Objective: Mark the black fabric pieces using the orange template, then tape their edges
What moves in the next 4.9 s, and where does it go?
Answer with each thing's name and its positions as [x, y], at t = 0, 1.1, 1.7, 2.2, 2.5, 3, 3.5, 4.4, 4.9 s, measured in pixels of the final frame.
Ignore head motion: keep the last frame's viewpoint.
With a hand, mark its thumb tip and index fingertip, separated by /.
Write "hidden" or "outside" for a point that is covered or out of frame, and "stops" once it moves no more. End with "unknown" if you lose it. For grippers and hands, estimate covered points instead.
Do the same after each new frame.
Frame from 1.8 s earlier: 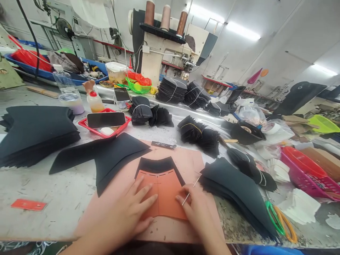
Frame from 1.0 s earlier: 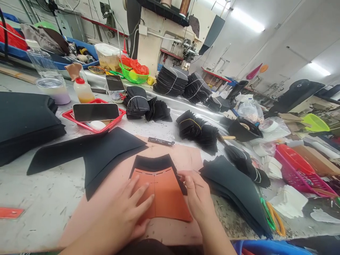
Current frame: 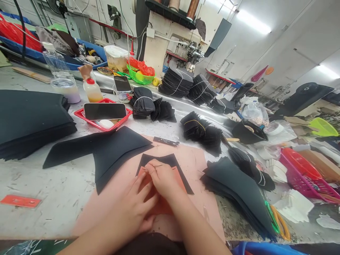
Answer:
orange template: [159, 193] [165, 186] [192, 183] [193, 186] [192, 185] [189, 188] [175, 204] [265, 195] [176, 196]
thin silver marking pen: [157, 166] [195, 204] [229, 200] [225, 195] [227, 201] [221, 196] [210, 206] [310, 222] [201, 187]
black fabric piece: hidden hidden hidden hidden hidden hidden hidden [217, 168] [237, 184]
black fabric piece: hidden hidden hidden hidden hidden hidden [195, 175] [183, 193] [178, 172]
black fabric piece: [162, 160] [162, 160] [155, 166] stops
left hand: [157, 213]/[162, 190] [150, 205]/[158, 180] [154, 203]/[155, 182] [164, 191]/[169, 191] [167, 178]/[165, 166] [176, 177]/[170, 163] [161, 190]/[152, 185] [158, 206]/[164, 199] [165, 209]/[173, 189]
right hand: [147, 165]/[144, 174] [192, 189]/[189, 193] [225, 196]/[215, 193] [216, 197]/[214, 192] [223, 200]/[216, 201] [214, 197]/[212, 198] [207, 207]/[201, 211] [292, 202]/[297, 209] [191, 191]/[191, 189]

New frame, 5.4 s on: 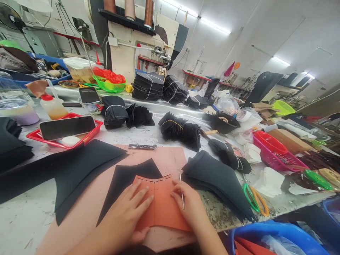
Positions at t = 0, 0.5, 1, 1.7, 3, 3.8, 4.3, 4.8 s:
orange template: [155, 203] [156, 202] [155, 203] [155, 203] [156, 201] [175, 178] [140, 202] [139, 202]
thin silver marking pen: [182, 190] [181, 189] [164, 177] [162, 173] [184, 197] [216, 193] [167, 203] [167, 199]
black fabric piece: [126, 177] [126, 177] [126, 177] [126, 177] [126, 177] [138, 208] hidden hidden
left hand: [142, 223]/[152, 198] [148, 224]/[152, 198] [149, 226]/[152, 197] [150, 226]/[153, 196] [150, 219]/[152, 196] [117, 252]/[127, 245] [121, 228]/[132, 206] [118, 228]/[132, 205]
right hand: [175, 192]/[172, 194] [175, 191]/[171, 193] [157, 175]/[153, 184] [154, 172]/[151, 182] [173, 202]/[175, 201] [201, 189]/[204, 191] [163, 198]/[160, 199] [161, 198]/[159, 200]

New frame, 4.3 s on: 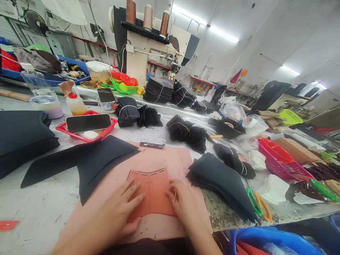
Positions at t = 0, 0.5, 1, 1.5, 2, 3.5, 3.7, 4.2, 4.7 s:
orange template: [150, 193] [150, 193] [150, 193] [148, 195] [148, 195] [185, 171] [234, 170] [161, 198] [157, 201]
thin silver marking pen: [175, 196] [175, 193] [175, 191] [159, 171] [156, 171] [219, 194] [268, 196] [198, 196] [185, 204]
black fabric piece: hidden hidden hidden hidden hidden [168, 184] [212, 171] [221, 179] [221, 179]
black fabric piece: [102, 159] [102, 159] [102, 159] [102, 159] [102, 159] [112, 151] [113, 152] [132, 198] [136, 177]
left hand: [133, 215]/[143, 196] [131, 213]/[143, 195] [138, 212]/[145, 195] [141, 214]/[145, 197] [140, 215]/[144, 196] [110, 162]/[112, 155] [100, 157]/[106, 154] [156, 242]/[165, 236] [140, 220]/[151, 202]
right hand: [171, 191]/[168, 192] [169, 191]/[167, 192] [171, 191]/[167, 193] [150, 169]/[146, 177] [149, 168]/[147, 177] [205, 183]/[215, 193] [250, 183]/[261, 191] [189, 192]/[187, 191] [178, 200]/[173, 198]

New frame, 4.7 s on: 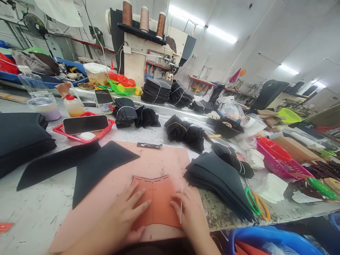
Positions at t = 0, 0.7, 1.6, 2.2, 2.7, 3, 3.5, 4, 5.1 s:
orange template: [154, 202] [153, 203] [151, 202] [153, 203] [152, 203] [151, 204] [191, 177] [214, 172] [147, 203]
thin silver marking pen: [182, 204] [178, 186] [158, 174] [178, 172] [179, 193] [176, 201] [231, 201] [248, 200] [172, 197]
black fabric piece: [133, 178] hidden hidden hidden hidden hidden [191, 197] [217, 180] [217, 180]
black fabric piece: [100, 163] [100, 163] [100, 163] [100, 163] [100, 163] [105, 158] [107, 161] [147, 202] hidden
left hand: [136, 221]/[148, 202] [143, 224]/[147, 202] [143, 223]/[148, 203] [144, 227]/[147, 203] [136, 218]/[145, 198] [107, 177]/[112, 167] [98, 177]/[109, 170] [143, 236]/[152, 231] [130, 225]/[138, 202]
right hand: [174, 200]/[170, 199] [172, 180]/[165, 183] [149, 173]/[148, 183] [169, 170]/[168, 182] [170, 202]/[174, 200] [172, 204]/[174, 203] [213, 187]/[226, 199] [233, 183]/[241, 192] [166, 195]/[164, 196]

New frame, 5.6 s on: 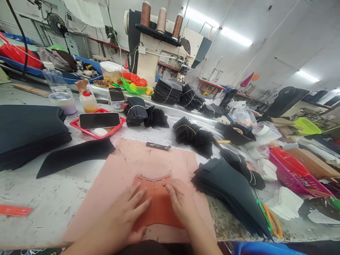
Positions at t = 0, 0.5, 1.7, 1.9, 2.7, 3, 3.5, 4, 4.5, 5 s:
orange template: [154, 203] [154, 203] [155, 204] [152, 206] [263, 189] [212, 176] [194, 181] [156, 199] stops
thin silver marking pen: [176, 191] [164, 179] [184, 191] [181, 197] [304, 241] [247, 201] [234, 197] [183, 199] [185, 201] [184, 197]
black fabric piece: [73, 154] [73, 154] [73, 154] [73, 154] [140, 186] [143, 189] [159, 205] [160, 176] hidden hidden
left hand: [137, 222]/[150, 200] [137, 222]/[149, 200] [138, 227]/[149, 201] [137, 212]/[143, 192] [147, 221]/[152, 226] [157, 220]/[164, 219] [133, 207]/[138, 183] [143, 219]/[152, 195] [140, 212]/[152, 193] [139, 212]/[152, 193]
right hand: [169, 184]/[161, 186] [157, 176]/[154, 186] [175, 189]/[177, 194] [172, 206]/[177, 204] [278, 211]/[286, 221] [232, 189]/[235, 192] [221, 191]/[223, 192] [177, 201]/[174, 198] [178, 199]/[175, 197] [178, 198]/[175, 195]

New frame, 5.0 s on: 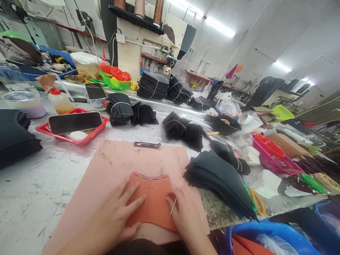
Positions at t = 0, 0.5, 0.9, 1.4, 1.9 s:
thin silver marking pen: [176, 196] [163, 179] [160, 178] [146, 174] [179, 187]
right hand: [171, 198]/[167, 195] [156, 175]/[152, 184] [153, 174]/[151, 183] [139, 172]/[135, 180] [176, 185]/[174, 189]

